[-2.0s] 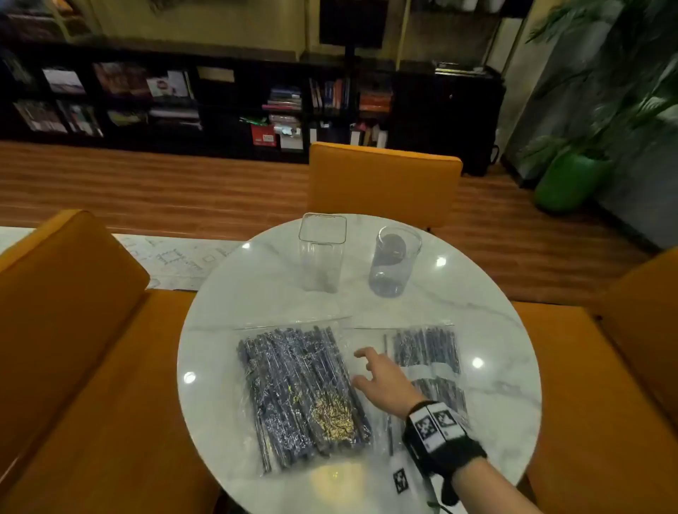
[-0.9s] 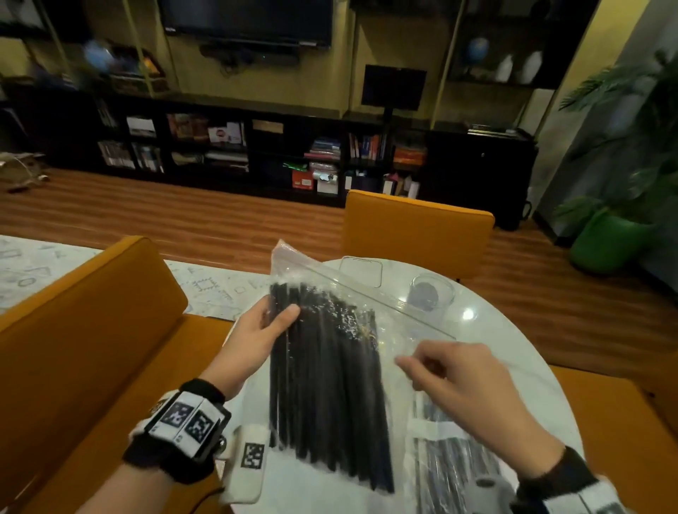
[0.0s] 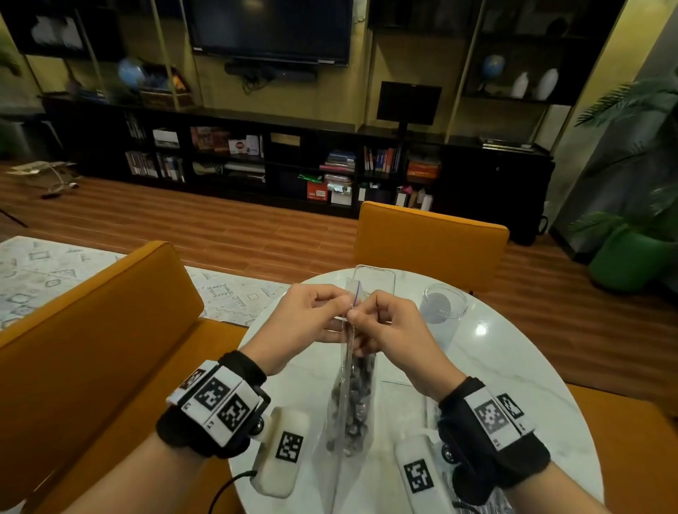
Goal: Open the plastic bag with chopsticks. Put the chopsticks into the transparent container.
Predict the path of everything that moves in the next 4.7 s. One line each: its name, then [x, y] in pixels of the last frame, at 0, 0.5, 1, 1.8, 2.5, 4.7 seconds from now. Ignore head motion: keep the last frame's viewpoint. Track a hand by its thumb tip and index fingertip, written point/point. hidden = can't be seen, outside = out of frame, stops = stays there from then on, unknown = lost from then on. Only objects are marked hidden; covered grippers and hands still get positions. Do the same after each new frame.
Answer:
clear zip plastic bag: [351, 392] [350, 384] [364, 368] [381, 385] [367, 350] [374, 203]
bunch of wrapped black chopsticks: [352, 397] [350, 384] [364, 371] [386, 403] [366, 362] [374, 203]
left hand: [347, 299]/[357, 307] [337, 303]/[352, 298] [305, 350]/[339, 330] [336, 396]/[345, 314] [359, 379]/[341, 304] [352, 231]/[356, 216]
right hand: [350, 315]/[357, 325] [370, 309]/[382, 313] [413, 318]/[412, 319] [421, 373]/[423, 366] [382, 315]/[375, 327] [404, 171]/[368, 204]

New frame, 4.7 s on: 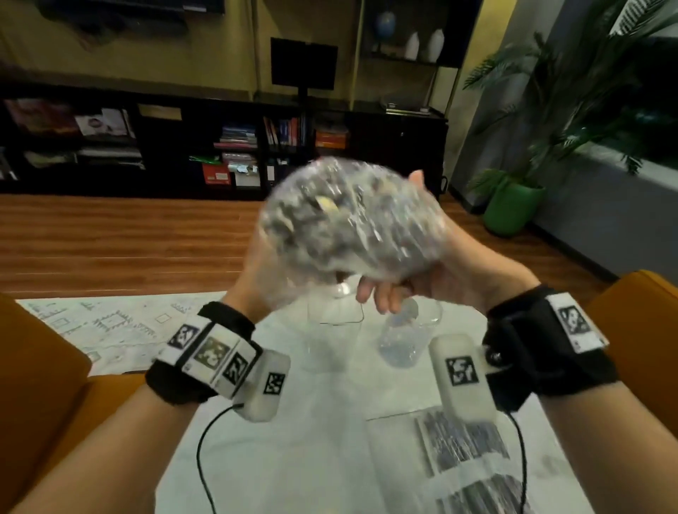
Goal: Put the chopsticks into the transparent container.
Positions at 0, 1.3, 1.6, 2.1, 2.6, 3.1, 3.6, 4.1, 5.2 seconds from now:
clear zip plastic bag: [347, 225] [327, 228] [326, 224] [333, 230] [333, 225] [341, 212] [340, 211] [335, 209] [342, 219]
bunch of wrapped black chopsticks: [347, 225] [336, 242] [334, 237] [339, 245] [335, 255] [346, 250] [341, 258] [338, 258] [339, 284]
single wrapped black chopstick: hidden hidden hidden hidden [305, 289] [311, 305] [317, 394] stops
left hand: [314, 267]/[311, 238] [340, 249]/[320, 220] [324, 244]/[315, 204] [334, 258]/[322, 211] [342, 233]/[328, 209] [345, 245]/[339, 216] [348, 226]/[336, 209] [341, 224]/[333, 212] [334, 235]/[326, 227]
right hand: [411, 182]/[343, 233] [331, 248]/[345, 214] [339, 256]/[347, 219] [341, 252]/[353, 215] [344, 244]/[353, 208] [350, 230]/[355, 204] [352, 224]/[355, 204] [346, 218]/[351, 198] [358, 225]/[358, 222]

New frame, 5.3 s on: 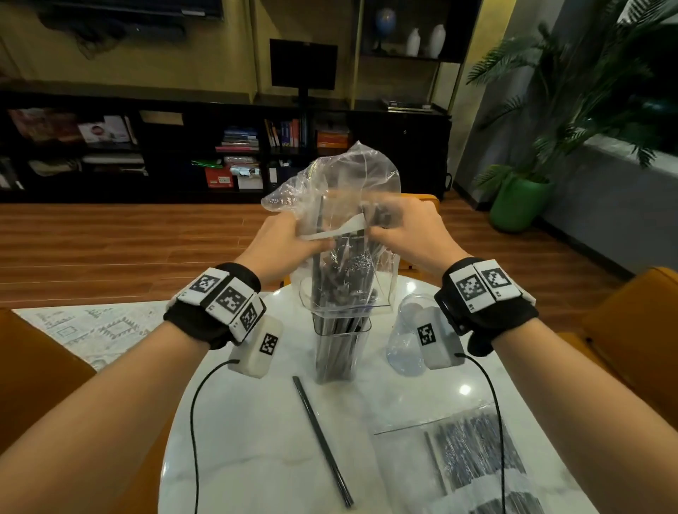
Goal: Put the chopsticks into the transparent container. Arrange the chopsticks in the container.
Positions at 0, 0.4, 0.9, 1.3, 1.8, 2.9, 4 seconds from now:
clear zip plastic bag: [345, 225] [344, 225] [332, 225] [337, 238] [339, 259] [331, 251] [193, 466]
bunch of wrapped black chopsticks: [342, 297] [343, 302] [338, 312] [338, 315] [340, 323] stops
left hand: [336, 242]/[330, 238] [335, 220]/[325, 227] [317, 217]/[295, 230] [325, 218]/[298, 237] [321, 232]/[327, 252] [293, 218]/[294, 213] [167, 468]/[170, 464]
right hand: [362, 230]/[357, 219] [364, 210]/[358, 203] [355, 209]/[356, 228] [351, 227]/[361, 236] [362, 250]/[360, 238] [347, 266]/[345, 234] [336, 479]/[345, 459]

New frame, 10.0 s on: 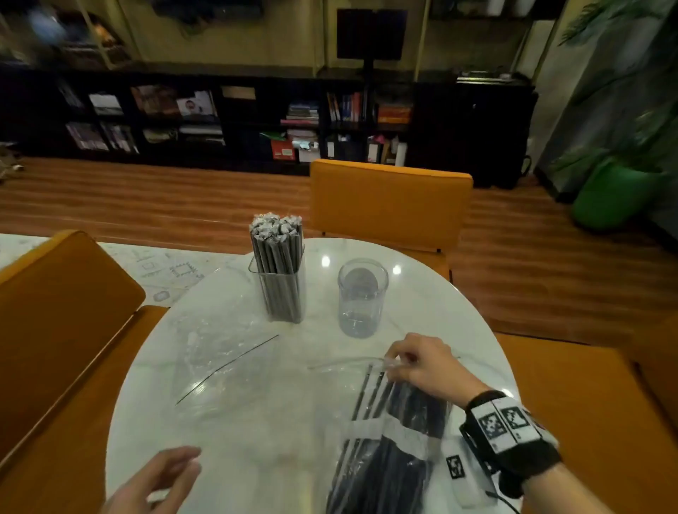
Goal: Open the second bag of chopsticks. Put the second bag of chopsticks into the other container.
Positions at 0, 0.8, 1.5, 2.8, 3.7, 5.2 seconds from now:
clear zip plastic bag: hidden [421, 385] [422, 395] [425, 381] [417, 397] [378, 281]
bunch of wrapped black chopsticks: hidden [406, 405] [419, 395] [421, 380] [422, 398] [369, 317]

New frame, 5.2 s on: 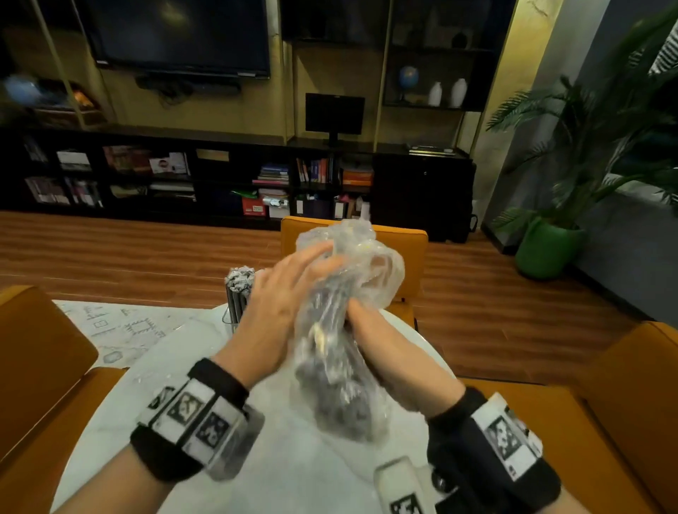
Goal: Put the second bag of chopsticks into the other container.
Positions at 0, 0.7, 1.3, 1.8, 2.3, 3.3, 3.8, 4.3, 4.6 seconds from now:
clear zip plastic bag: [344, 323] [322, 240] [328, 246] [327, 252] [327, 249] [324, 245] [324, 244] [329, 241] [331, 242]
bunch of wrapped black chopsticks: [337, 355] [324, 240] [330, 251] [330, 266] [329, 274] [326, 277] [325, 279] stops
left hand: [321, 284]/[342, 255] [325, 270]/[330, 228] [305, 281]/[315, 247] [315, 303]/[313, 251] [319, 277]/[315, 254] [318, 275]/[321, 258] [327, 263]/[308, 257] [333, 257]/[325, 249] [324, 257]/[324, 241]
right hand: [338, 296]/[322, 297] [328, 266]/[337, 222] [329, 279]/[332, 250] [334, 269]/[341, 258] [330, 267]/[334, 252] [333, 266]/[331, 250] [336, 260]/[342, 256] [337, 240]/[339, 240] [335, 244]/[352, 246]

